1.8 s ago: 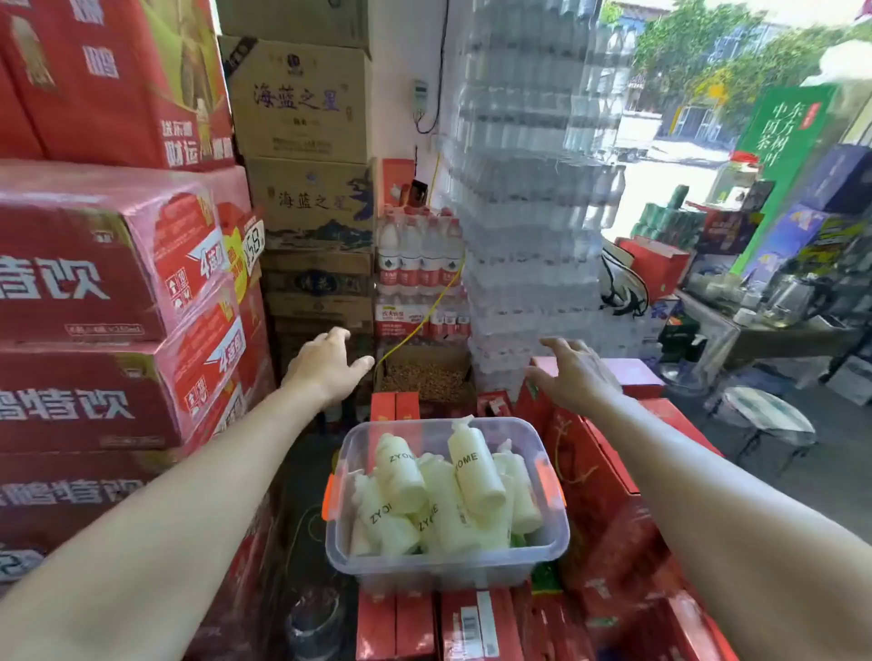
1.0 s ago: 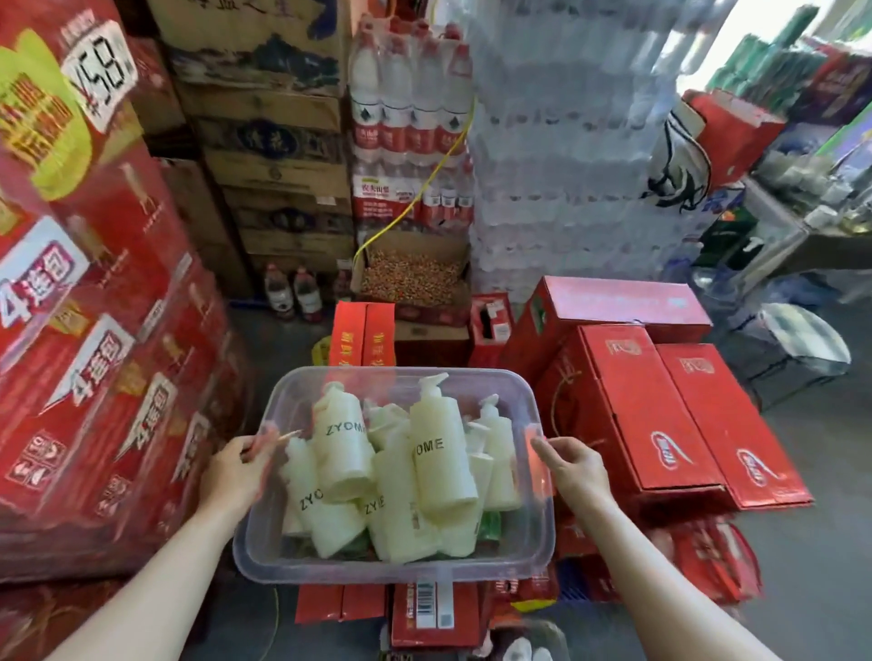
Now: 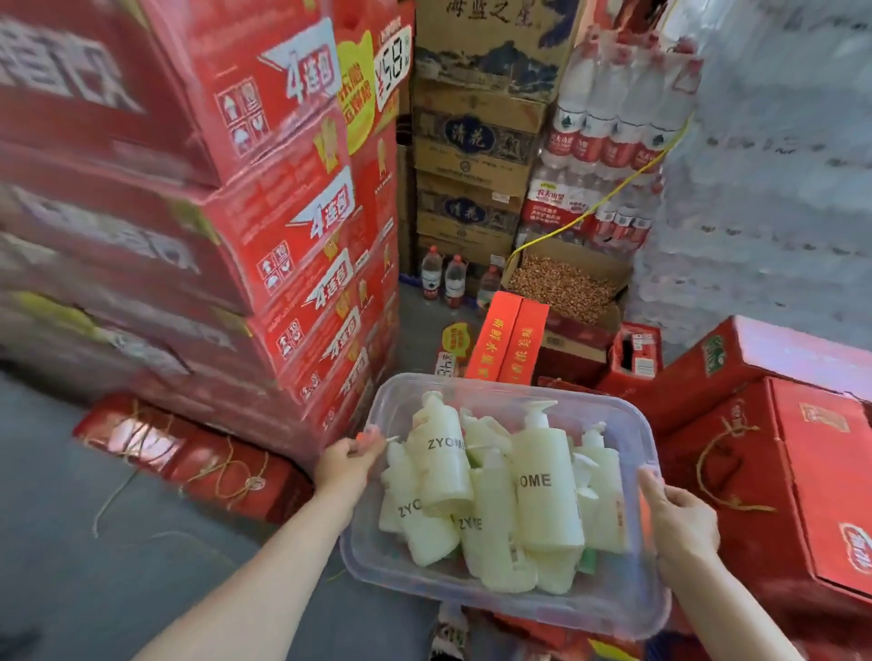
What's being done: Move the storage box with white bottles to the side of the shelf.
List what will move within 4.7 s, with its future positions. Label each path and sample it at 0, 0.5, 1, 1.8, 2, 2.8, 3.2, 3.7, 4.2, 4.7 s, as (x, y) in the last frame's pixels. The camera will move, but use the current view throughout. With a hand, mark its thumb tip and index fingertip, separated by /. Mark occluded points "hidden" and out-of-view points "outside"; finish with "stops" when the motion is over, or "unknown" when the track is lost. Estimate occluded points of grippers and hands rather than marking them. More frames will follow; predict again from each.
clear storage box of white bottles: (504, 502) outside outside outside outside outside outside outside outside outside
left hand: (384, 435)/(375, 454) outside outside outside outside outside outside outside outside outside
right hand: (646, 465)/(645, 502) (362, 540)/(380, 580) (106, 495)/(121, 515) outside outside outside outside outside outside outside

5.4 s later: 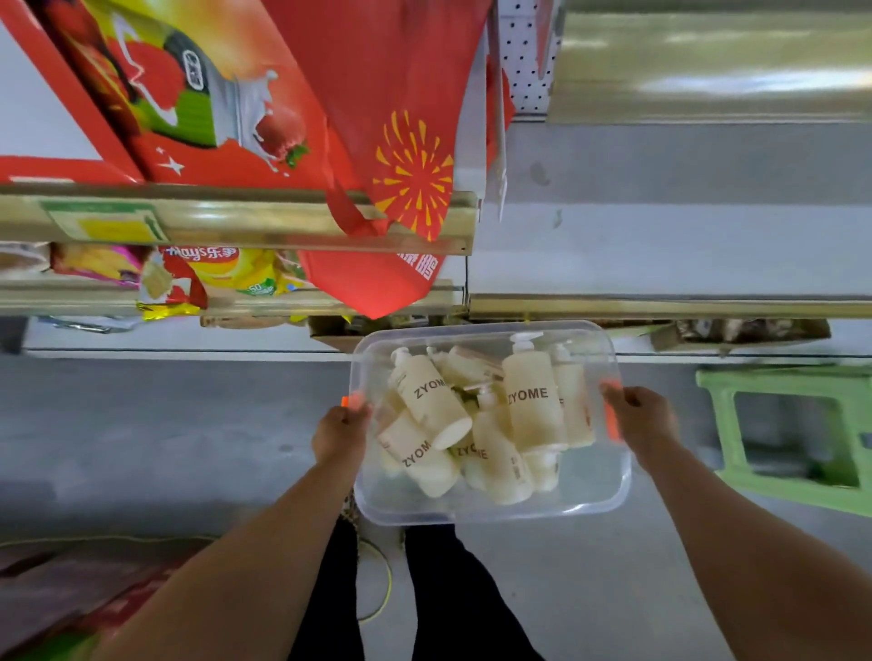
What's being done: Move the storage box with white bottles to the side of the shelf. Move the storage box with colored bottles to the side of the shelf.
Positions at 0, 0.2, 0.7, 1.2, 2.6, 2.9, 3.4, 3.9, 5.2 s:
clear storage box of white bottles: (488, 424) (492, 422) (342, 440) stops
left hand: (368, 400)/(362, 425) (368, 401)/(362, 424) (268, 395)/(253, 394) outside unknown
right hand: (605, 384)/(606, 406) (606, 385)/(607, 408) (546, 340)/(560, 345) outside unknown

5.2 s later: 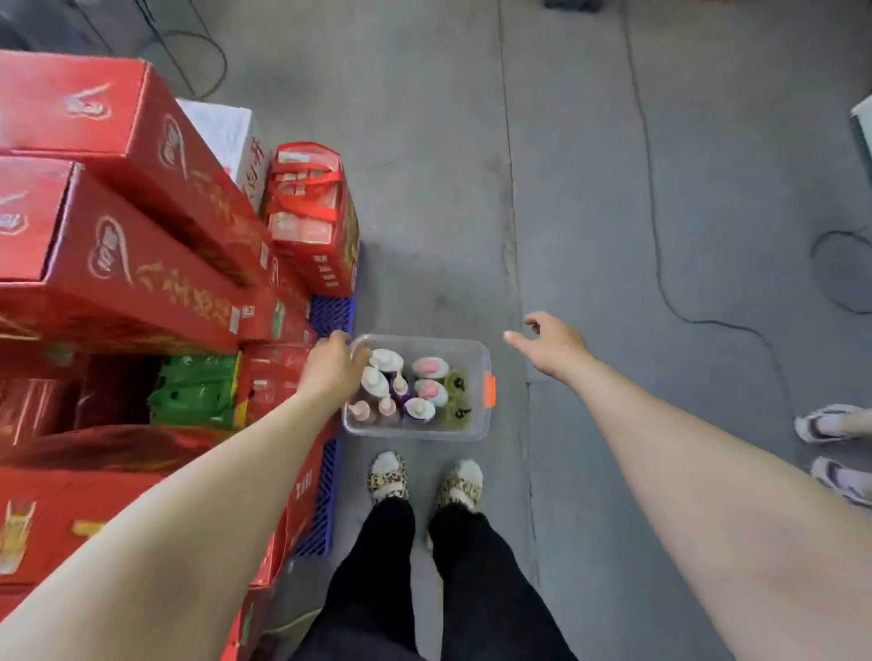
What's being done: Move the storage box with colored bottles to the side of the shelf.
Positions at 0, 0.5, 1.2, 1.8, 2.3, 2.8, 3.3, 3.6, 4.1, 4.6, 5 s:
clear storage box of colored bottles: (417, 388) (416, 389) (413, 405) (435, 427) (495, 450) (542, 511) outside outside outside outside outside
left hand: (365, 347)/(346, 346) (360, 372)/(350, 380) (349, 371)/(345, 380) (365, 376)/(357, 391) (445, 360)/(425, 376) (599, 396)/(564, 394) outside outside outside outside outside
right hand: (503, 329)/(525, 318) (479, 366)/(486, 371) (481, 376)/(483, 381) (512, 395)/(515, 404) (629, 463)/(627, 480) outside outside outside outside outside outside

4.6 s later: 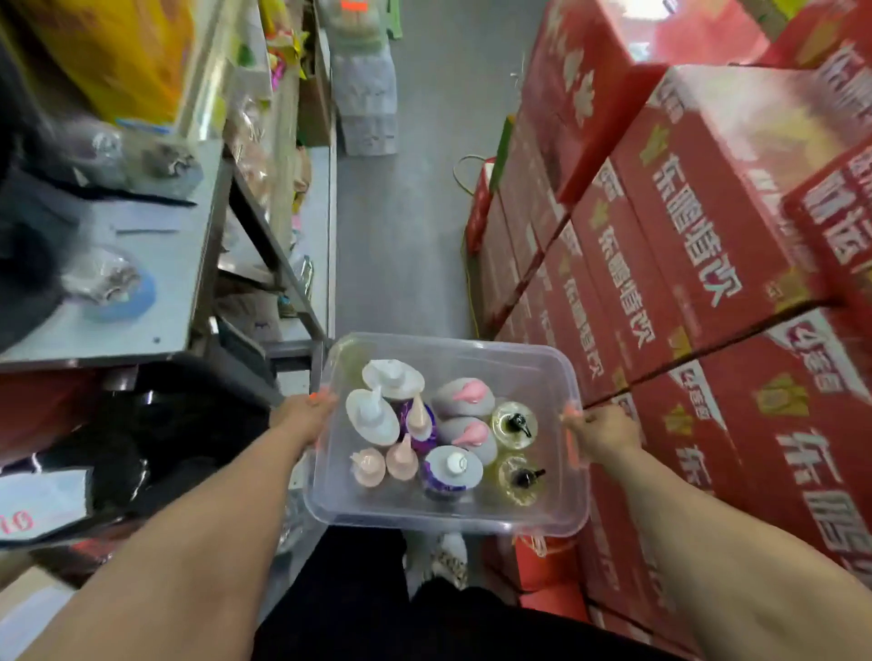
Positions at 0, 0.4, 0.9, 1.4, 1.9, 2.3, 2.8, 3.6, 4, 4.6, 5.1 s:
clear storage box of colored bottles: (448, 435) (437, 324) (410, 202) (428, 121) (469, 59) (494, 13) outside outside outside outside outside
left hand: (334, 388)/(324, 412) (337, 251)/(333, 269) (330, 115)/(325, 134) (354, 31)/(349, 47) outside outside outside outside outside outside outside
right hand: (560, 415)/(580, 447) (526, 271)/(538, 290) (487, 132)/(499, 143) (485, 41)/(496, 44) outside outside outside outside outside outside outside

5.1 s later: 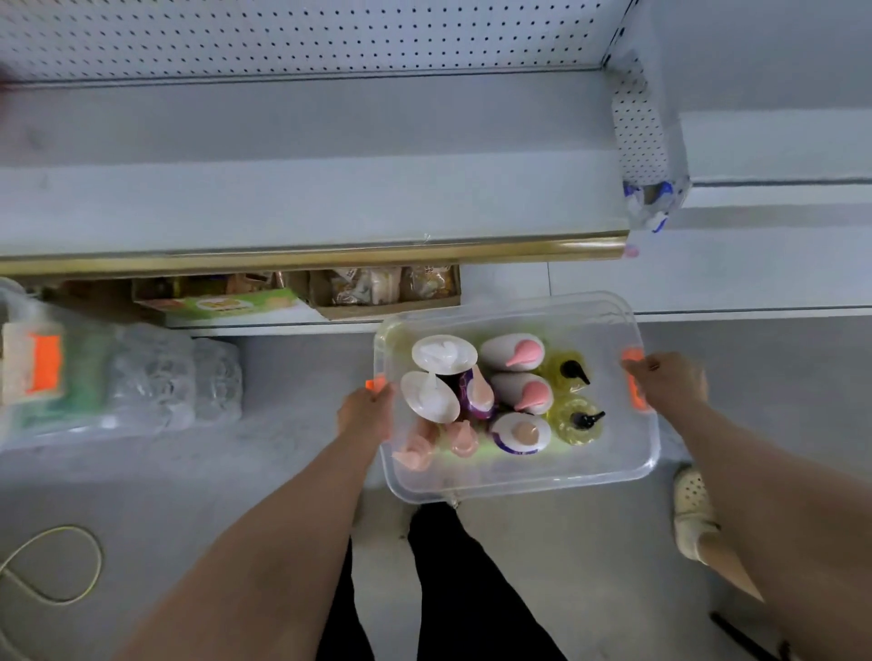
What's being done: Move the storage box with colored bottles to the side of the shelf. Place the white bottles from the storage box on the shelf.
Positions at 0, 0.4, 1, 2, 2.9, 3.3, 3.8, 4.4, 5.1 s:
left hand: (386, 382)/(387, 414) (361, 352)/(356, 368) outside unknown
right hand: (626, 359)/(636, 390) (599, 355)/(619, 354) outside unknown

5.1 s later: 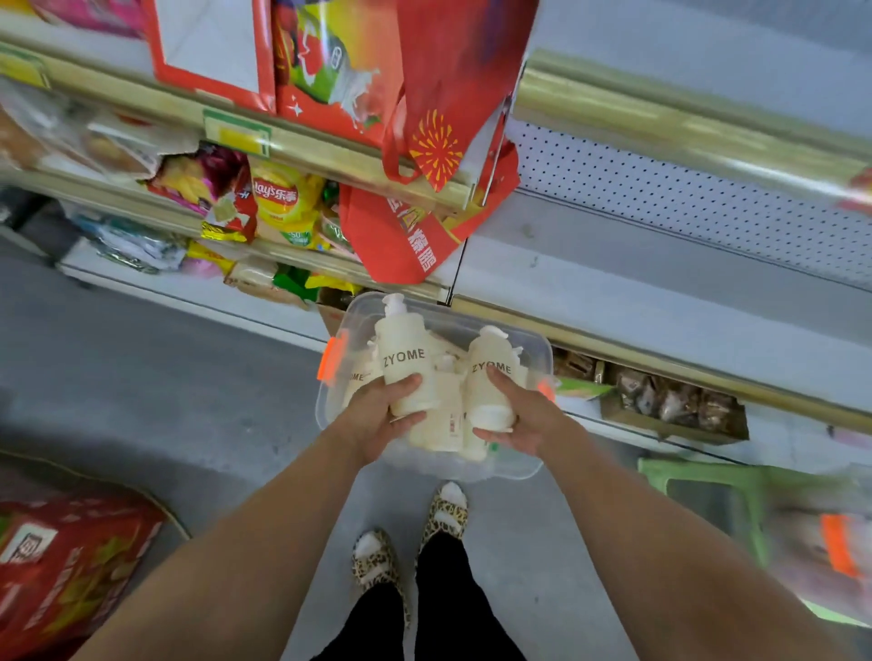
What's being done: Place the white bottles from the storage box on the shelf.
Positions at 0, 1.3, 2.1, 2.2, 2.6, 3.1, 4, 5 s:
white ZYOME pump bottle: (406, 358) outside outside outside outside outside outside outside
white ZYOME pump bottle: (490, 380) outside outside outside outside outside outside outside
left hand: (421, 380)/(419, 376) (694, 50)/(645, 18) (664, 52)/(615, 30) (675, 42)/(623, 25) outside outside outside outside
right hand: (479, 374)/(483, 385) outside outside outside outside outside outside outside

